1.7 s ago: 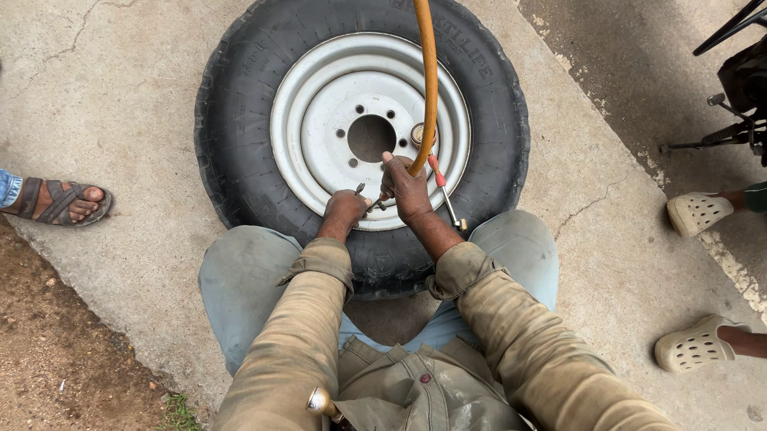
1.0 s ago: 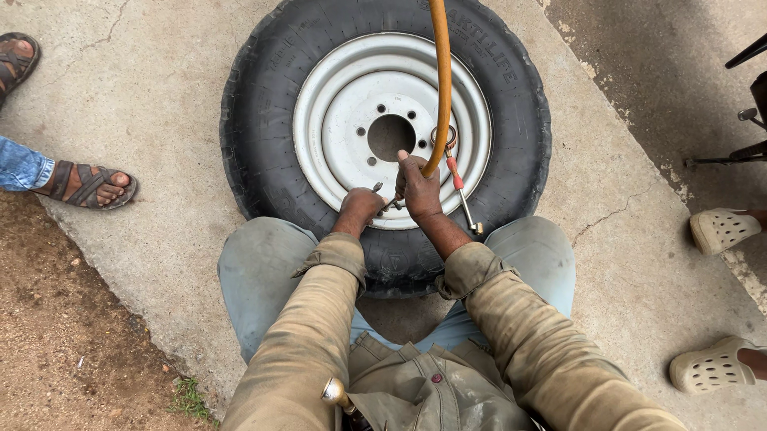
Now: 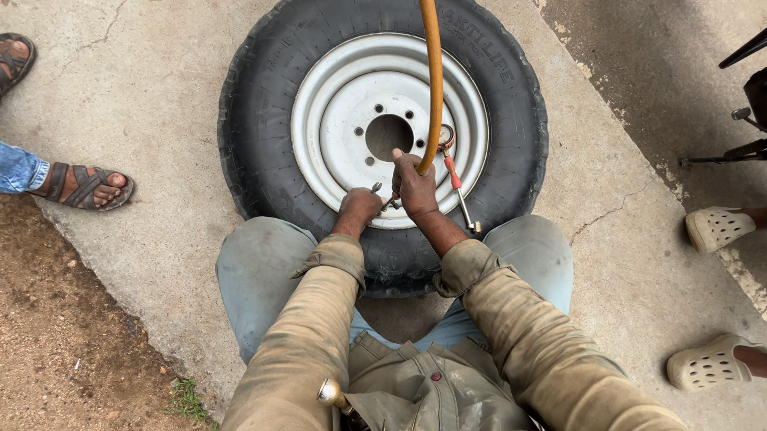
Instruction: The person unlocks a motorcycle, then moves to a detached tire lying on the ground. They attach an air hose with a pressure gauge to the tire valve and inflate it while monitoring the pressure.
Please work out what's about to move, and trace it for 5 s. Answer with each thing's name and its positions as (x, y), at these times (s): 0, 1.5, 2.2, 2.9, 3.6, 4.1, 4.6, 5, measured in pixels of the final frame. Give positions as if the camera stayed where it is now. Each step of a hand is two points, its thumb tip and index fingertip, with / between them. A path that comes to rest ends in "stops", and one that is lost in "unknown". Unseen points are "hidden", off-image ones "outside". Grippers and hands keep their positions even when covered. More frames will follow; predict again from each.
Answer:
orange air hose with inflator nozzle: (436, 84) (428, 61) stops

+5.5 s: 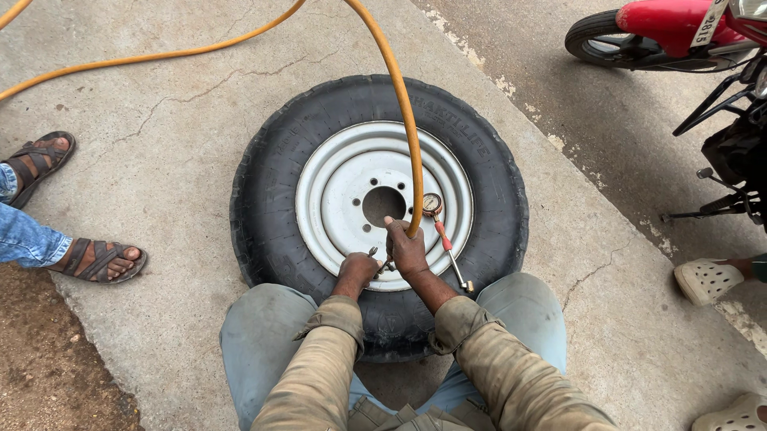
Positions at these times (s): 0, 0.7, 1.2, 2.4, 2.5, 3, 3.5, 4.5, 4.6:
small open-ended wrench: (372, 253) (372, 254) (371, 253) (372, 252) (371, 254) (368, 253) (325, 216) (271, 204) (285, 211)
left hand: (381, 262)/(371, 269) (380, 262)/(372, 271) (381, 261)/(370, 270) (378, 262)/(370, 270) (380, 262)/(371, 271) (378, 263)/(371, 271) (329, 224)/(323, 217) (282, 221)/(271, 220) (301, 226)/(288, 209)

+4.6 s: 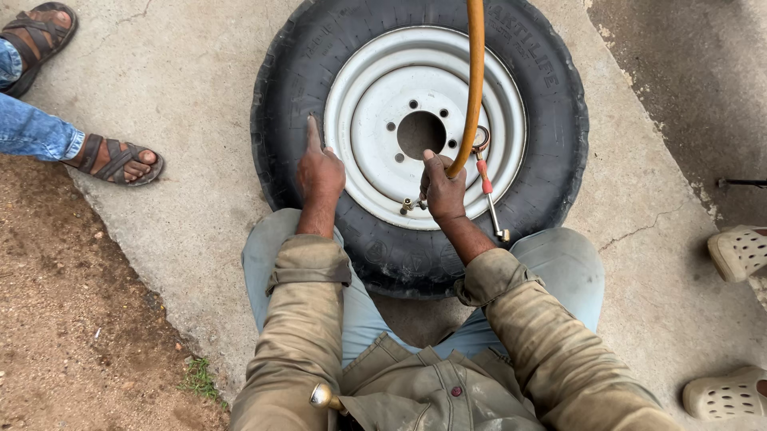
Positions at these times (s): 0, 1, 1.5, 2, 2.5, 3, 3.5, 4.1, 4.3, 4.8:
orange air hose with inflator nozzle: (476, 79) (472, 68) (463, 66) (467, 69) (470, 68) (468, 66) (471, 61) (475, 56) (478, 57) (488, 52)
small open-ended wrench: (313, 129) (395, 150) (401, 183) stops
left hand: (330, 149)/(316, 127) (407, 158)/(400, 171) (416, 195)/(403, 206) (414, 196)/(400, 207) (414, 196)/(400, 207) (414, 195)/(400, 209) (415, 194)/(397, 203) stops

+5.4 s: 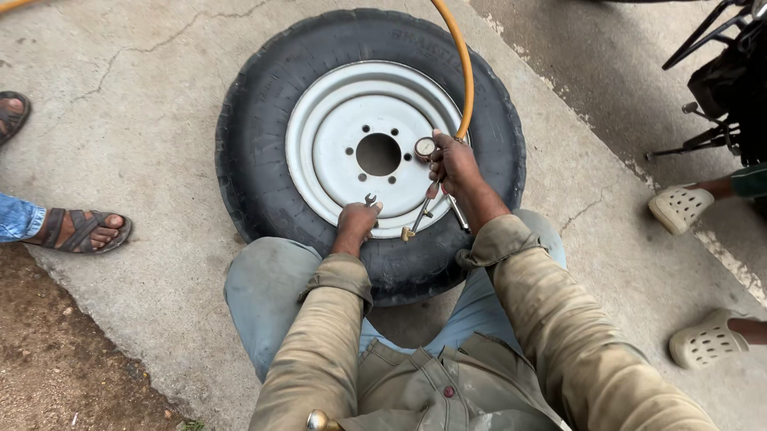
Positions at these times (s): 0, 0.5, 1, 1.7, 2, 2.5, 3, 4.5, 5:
orange air hose with inflator nozzle: (467, 72) (465, 91) (465, 91) (465, 91) (465, 91) (465, 91) (465, 91) (414, 74) (407, 100)
dial pressure gauge with red handle: (457, 210) (433, 164) (397, 155) (362, 164) (365, 156) (364, 151) (393, 140) (435, 129) (436, 167)
left hand: (381, 204)/(372, 220) (373, 200)/(372, 216) (369, 209)/(369, 210) (380, 211)/(371, 219) (376, 212)/(374, 218) (374, 210)/(372, 214) (381, 221)/(374, 225) (380, 206)/(374, 218) (381, 208)/(371, 218)
right hand: (438, 133)/(437, 149) (434, 174)/(442, 172) (389, 174)/(398, 164) (359, 181)/(364, 168) (364, 177)/(368, 164) (363, 170)/(368, 160) (385, 157)/(392, 150) (409, 142)/(410, 136) (405, 174)/(403, 171)

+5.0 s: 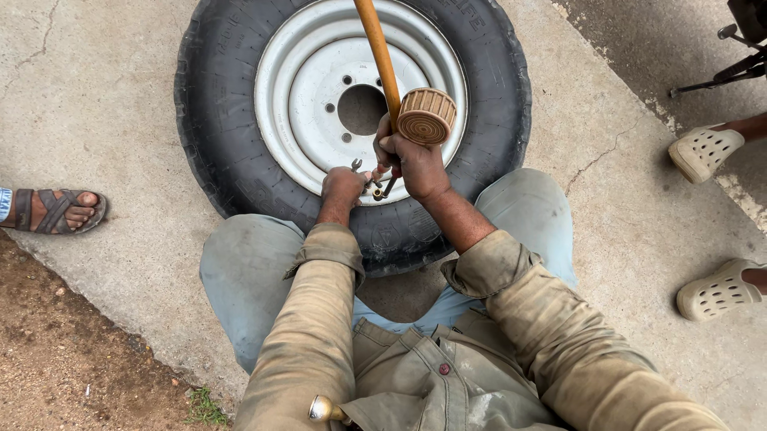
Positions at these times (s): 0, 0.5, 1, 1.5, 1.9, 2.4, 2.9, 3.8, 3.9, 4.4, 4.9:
orange air hose with inflator nozzle: (379, 48) (390, 37) (393, 29) (392, 31) (375, 35) (389, 42) (398, 74) (386, 162) (385, 162) (386, 163) (397, 61)
dial pressure gauge with red handle: (419, 132) (428, 127) (428, 125) (423, 111) (411, 109) (420, 114) (423, 112) (425, 116) (425, 116) (424, 116) (424, 103)
right hand: (385, 140)/(383, 137) (395, 108)/(386, 131) (392, 108)/(392, 133) (386, 98)/(392, 124) (372, 101)/(377, 121) (382, 103)/(387, 124) (383, 106)/(389, 126) (387, 110)/(387, 122) (388, 111)/(386, 124) (385, 109)/(388, 124) (383, 97)/(389, 114)

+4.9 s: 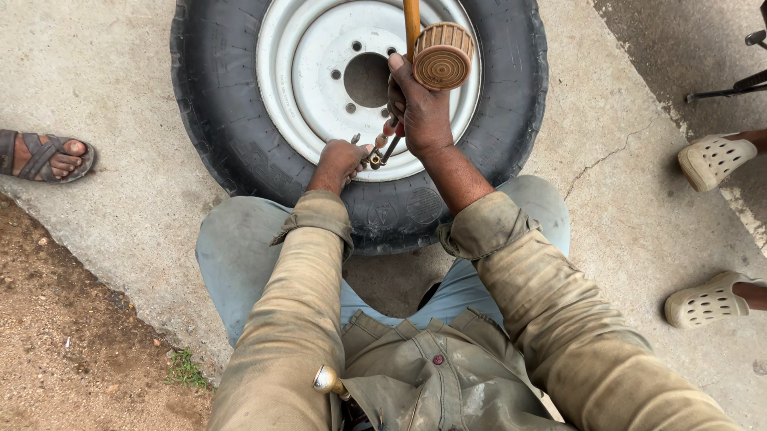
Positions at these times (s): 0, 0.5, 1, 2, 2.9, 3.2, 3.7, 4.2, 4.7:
orange air hose with inflator nozzle: (412, 22) outside outside outside outside outside outside outside outside
left hand: (371, 148)/(365, 162) (370, 147)/(364, 163) (372, 145)/(364, 162) (363, 165)/(361, 155) (368, 143)/(359, 163) (367, 144)/(359, 163) (369, 144)/(360, 161) (370, 144)/(360, 159) (359, 162)/(360, 155)

